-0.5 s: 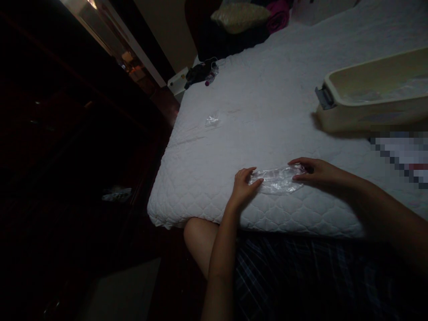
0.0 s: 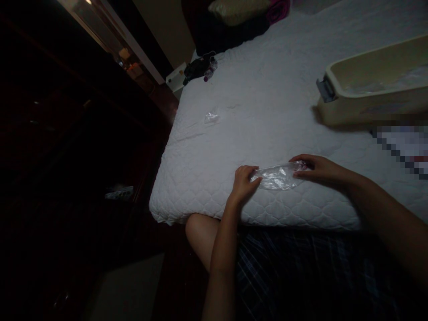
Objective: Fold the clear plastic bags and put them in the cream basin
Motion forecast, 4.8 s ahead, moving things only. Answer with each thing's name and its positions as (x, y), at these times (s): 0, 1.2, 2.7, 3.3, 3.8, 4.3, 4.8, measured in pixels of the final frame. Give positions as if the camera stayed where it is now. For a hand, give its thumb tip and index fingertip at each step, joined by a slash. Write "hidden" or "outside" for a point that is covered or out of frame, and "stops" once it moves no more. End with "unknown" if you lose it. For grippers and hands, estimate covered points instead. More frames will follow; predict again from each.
clear plastic bag: (278, 177) (279, 177) (279, 178) (279, 179) (278, 180) (271, 180) (267, 179)
left hand: (260, 178)/(259, 168) (261, 178)/(258, 169) (260, 177)/(258, 172) (259, 179)/(262, 178) (261, 182)/(263, 181) (261, 182)/(263, 182) (257, 186)/(261, 180)
right hand: (292, 173)/(290, 164) (294, 174)/(292, 165) (299, 172)/(299, 171) (308, 181)/(296, 182) (305, 200)/(293, 184) (277, 192)/(271, 173) (270, 197)/(267, 176)

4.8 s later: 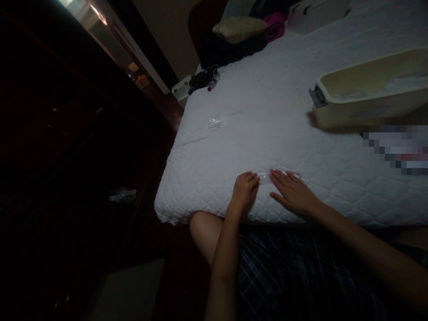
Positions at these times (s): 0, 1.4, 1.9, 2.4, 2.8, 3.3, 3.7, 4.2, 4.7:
clear plastic bag: (267, 177) (280, 174) (275, 174) (274, 174) (275, 173) (272, 175) (275, 172) stops
left hand: (258, 184)/(261, 179) (268, 190)/(263, 176) (271, 191)/(263, 176) (271, 191)/(265, 176) (271, 192)/(265, 177) (270, 192)/(261, 176) (268, 193)/(262, 179) (276, 195)/(266, 181) (260, 185)/(260, 183)
right hand: (270, 194)/(267, 175) (302, 188)/(298, 168) (285, 192)/(276, 181) (281, 190)/(276, 175) (281, 188)/(276, 171) (280, 185)/(274, 169) (296, 177)/(293, 160) (288, 184)/(276, 175) (289, 184)/(277, 178)

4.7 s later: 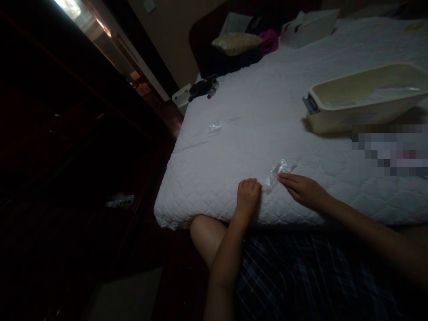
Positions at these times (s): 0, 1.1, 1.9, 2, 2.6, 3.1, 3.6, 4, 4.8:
clear plastic bag: (275, 176) (276, 183) (275, 185) (274, 185) (275, 184) (274, 178) stops
left hand: (260, 188)/(260, 186) (272, 193)/(274, 186) (269, 190)/(271, 187) (269, 190)/(271, 187) (269, 190)/(271, 188) (271, 188)/(271, 187) (271, 186)/(271, 188) stops
right hand: (287, 187)/(276, 180) (291, 189)/(279, 181) (287, 190)/(276, 184) (286, 189)/(276, 184) (284, 188)/(277, 185) (284, 187)/(279, 187) (282, 186)/(281, 188) (280, 183)/(284, 188) (278, 183)/(285, 189)

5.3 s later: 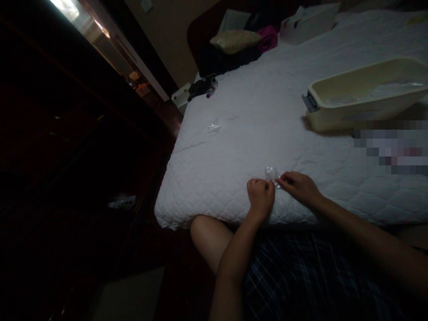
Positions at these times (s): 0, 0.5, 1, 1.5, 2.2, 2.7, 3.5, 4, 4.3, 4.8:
left hand: (270, 181)/(270, 189) (271, 182)/(268, 182) (272, 183)/(271, 179) (273, 183)/(271, 178) (272, 185)/(271, 178) (276, 187)/(274, 183) (280, 202)/(274, 187) (277, 198)/(271, 185) (275, 196)/(274, 186) (277, 199)/(271, 186)
right hand: (276, 180)/(282, 184) (277, 180)/(280, 180) (279, 181)/(275, 178) (280, 183)/(273, 180) (280, 183)/(274, 180) (280, 183)/(274, 180) (282, 194)/(270, 178) (284, 192)/(274, 174) (284, 190)/(274, 174) (277, 195)/(265, 179)

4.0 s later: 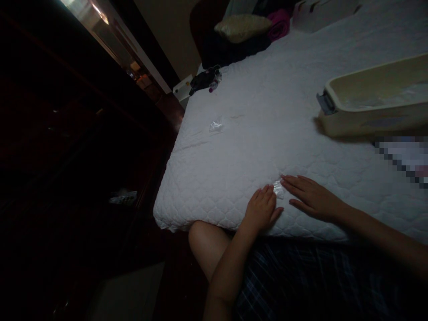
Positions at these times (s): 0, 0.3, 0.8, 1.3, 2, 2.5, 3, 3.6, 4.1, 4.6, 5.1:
clear plastic bag: (278, 188) (277, 187) (275, 189) (276, 185) (277, 186) (278, 193) (280, 191) (281, 189) (281, 189) (302, 186) (416, 134)
left hand: (282, 209)/(276, 194) (279, 207)/(279, 195) (281, 210)/(276, 195) (281, 211)/(276, 196) (273, 201)/(271, 188) (275, 196)/(271, 196) (275, 195)/(271, 193) (276, 194)/(272, 193) (275, 194)/(272, 193) (296, 192)/(292, 193) (378, 151)/(374, 151)
right hand: (290, 202)/(280, 183) (289, 200)/(280, 183) (282, 205)/(269, 188) (292, 187)/(283, 170) (285, 194)/(280, 191) (284, 188)/(284, 187) (281, 184)/(284, 186) (290, 183)/(288, 179) (287, 183)/(288, 182) (304, 175)/(304, 176) outside

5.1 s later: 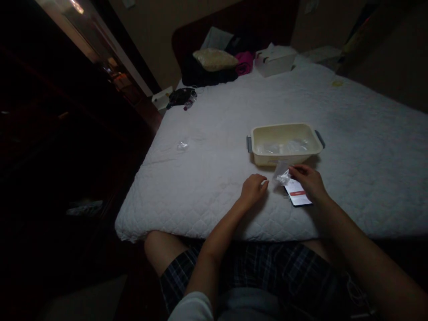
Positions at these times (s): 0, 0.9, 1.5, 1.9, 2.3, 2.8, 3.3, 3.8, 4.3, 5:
clear plastic bag: (281, 175) (278, 141) (266, 152) (262, 152) (260, 154) (259, 152) (260, 150) (269, 149) (269, 149) hidden
left hand: (268, 182)/(268, 181) (277, 157)/(271, 160) (276, 163)/(272, 163) (275, 164)/(270, 163) (275, 165)/(269, 164) (276, 165)/(269, 164) (270, 163)/(270, 161) (223, 185)/(223, 183) (204, 198)/(203, 193) (189, 161)/(189, 155)
right hand: (287, 168)/(291, 168) (281, 134)/(287, 130) (271, 149)/(267, 147) (265, 156)/(263, 151) (263, 157)/(260, 153) (262, 153)/(260, 152) (264, 147)/(260, 147) (230, 172)/(225, 170) (206, 193)/(203, 187) (208, 193)/(205, 188)

